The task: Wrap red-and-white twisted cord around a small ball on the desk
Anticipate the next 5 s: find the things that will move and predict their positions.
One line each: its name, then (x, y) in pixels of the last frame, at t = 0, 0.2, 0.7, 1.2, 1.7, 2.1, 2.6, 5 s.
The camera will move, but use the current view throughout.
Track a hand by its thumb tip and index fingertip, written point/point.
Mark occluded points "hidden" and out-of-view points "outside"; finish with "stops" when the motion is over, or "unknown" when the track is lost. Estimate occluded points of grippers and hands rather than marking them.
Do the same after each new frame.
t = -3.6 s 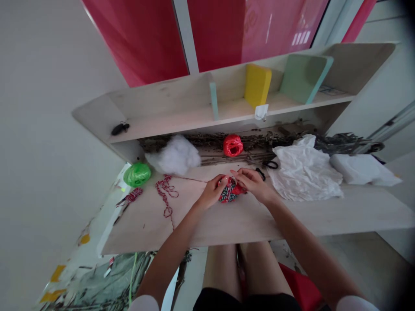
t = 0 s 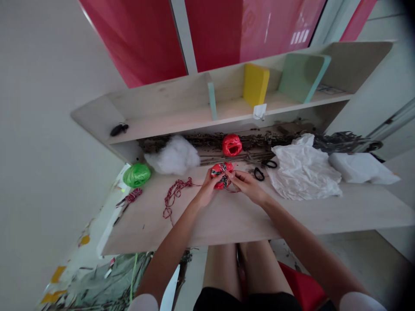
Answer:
small red ball wrapped in patterned cord: (222, 175) (221, 176) (219, 180) (222, 181) (226, 183) (229, 183) (222, 183) (214, 177)
left hand: (223, 174)/(220, 168) (221, 171)/(219, 166) (216, 169)/(217, 174) (217, 170)/(221, 177) (223, 174)/(226, 178) (225, 175)/(231, 173) (217, 171)/(220, 179) unknown
right hand: (228, 175)/(232, 184) (229, 176)/(231, 184) (221, 182)/(226, 191) (222, 181)/(228, 190) (234, 170)/(234, 181) (235, 169)/(233, 176) (223, 180)/(227, 190) (224, 177)/(229, 188)

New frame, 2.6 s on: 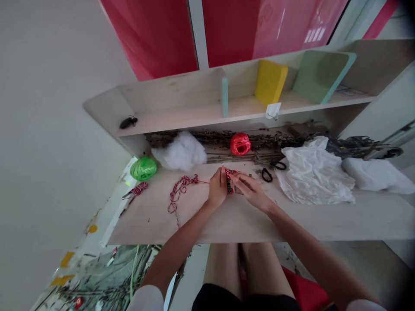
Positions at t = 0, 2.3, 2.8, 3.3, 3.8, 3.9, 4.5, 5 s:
small red ball wrapped in patterned cord: (230, 181) (223, 175) (223, 172) (223, 172) (221, 171) (221, 171) (233, 171) (229, 173)
right hand: (233, 178)/(235, 189) (233, 176)/(237, 187) (236, 174)/(236, 184) (242, 170)/(242, 179) (240, 171)/(241, 180) (241, 171)/(242, 180) (245, 169)/(247, 180) (236, 176)/(241, 185)

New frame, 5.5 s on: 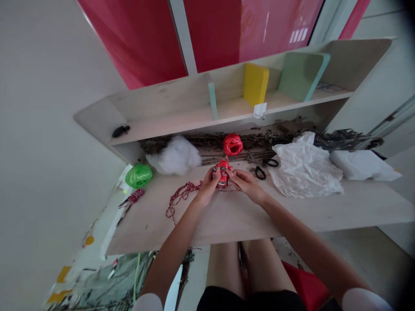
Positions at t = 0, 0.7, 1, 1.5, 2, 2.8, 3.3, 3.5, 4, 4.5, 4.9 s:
red-and-white twisted cord: (182, 193) (181, 199) (182, 200) (209, 194) (216, 194) (220, 195) (221, 193) (223, 193) (228, 195) stops
left hand: (219, 171)/(223, 168) (203, 163)/(221, 165) (205, 163)/(225, 163) (212, 167)/(214, 163) (215, 171)/(214, 163) (215, 170)/(217, 163) (221, 173)/(220, 163) (224, 175)/(221, 166) (216, 171)/(220, 168) (207, 167)/(215, 163) (209, 166)/(220, 161)

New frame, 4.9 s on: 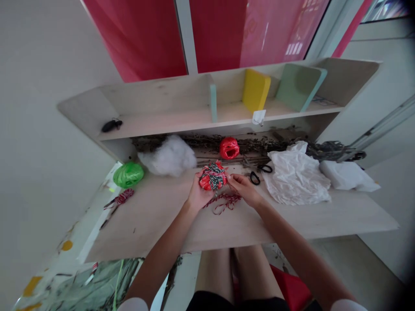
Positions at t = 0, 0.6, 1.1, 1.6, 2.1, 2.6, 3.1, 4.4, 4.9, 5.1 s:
small red ball wrapped in patterned cord: (213, 177) (224, 176) (220, 175) (225, 174) (217, 177) (219, 177) (219, 179) (227, 179) (221, 180) (217, 179)
left hand: (206, 169)/(217, 164) (214, 174)/(218, 169) (212, 173)/(215, 168) (221, 177)/(218, 166) (219, 176)/(220, 173) (216, 176)/(219, 174) (216, 175)/(218, 173) (220, 177)/(220, 171) (225, 181)/(223, 173) (215, 174)/(221, 174)
right hand: (227, 176)/(233, 186) (234, 172)/(240, 181) (231, 175)/(236, 184) (235, 171)/(238, 180) (230, 174)/(236, 183) (233, 171)/(239, 181) (230, 173)/(234, 180) (236, 171)/(239, 180) (231, 176)/(235, 186) (234, 177)/(239, 187)

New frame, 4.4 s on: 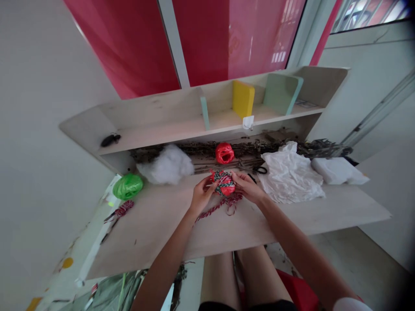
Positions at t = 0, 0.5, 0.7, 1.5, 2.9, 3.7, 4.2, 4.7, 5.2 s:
small red ball wrapped in patterned cord: (224, 182) (218, 184) (215, 183) (211, 183) (215, 180) (221, 179) (217, 180) stops
left hand: (217, 182)/(217, 176) (222, 184)/(220, 178) (212, 179)/(218, 179) (204, 176)/(214, 173) (208, 179)/(213, 175) (213, 179)/(215, 175) (220, 184)/(217, 178) (214, 181)/(216, 178) (206, 176)/(217, 176)
right hand: (232, 174)/(236, 183) (227, 180)/(232, 189) stops

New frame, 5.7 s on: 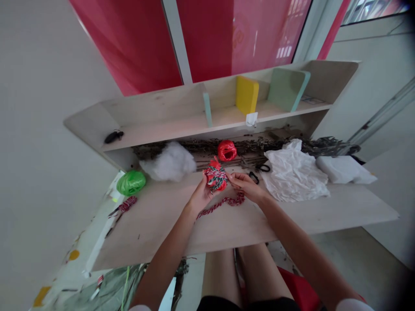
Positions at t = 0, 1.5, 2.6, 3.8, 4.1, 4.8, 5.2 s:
left hand: (205, 172)/(217, 172) (209, 174)/(218, 173) (214, 177)/(219, 175) (211, 178)/(215, 175) (202, 172)/(212, 171) (202, 174)/(210, 169) (206, 173)/(213, 170)
right hand: (229, 177)/(234, 183) (231, 175)/(236, 182) (231, 177)/(236, 184) (230, 175)/(237, 185) (237, 172)/(243, 183) (232, 175)/(237, 180) (228, 175)/(233, 182)

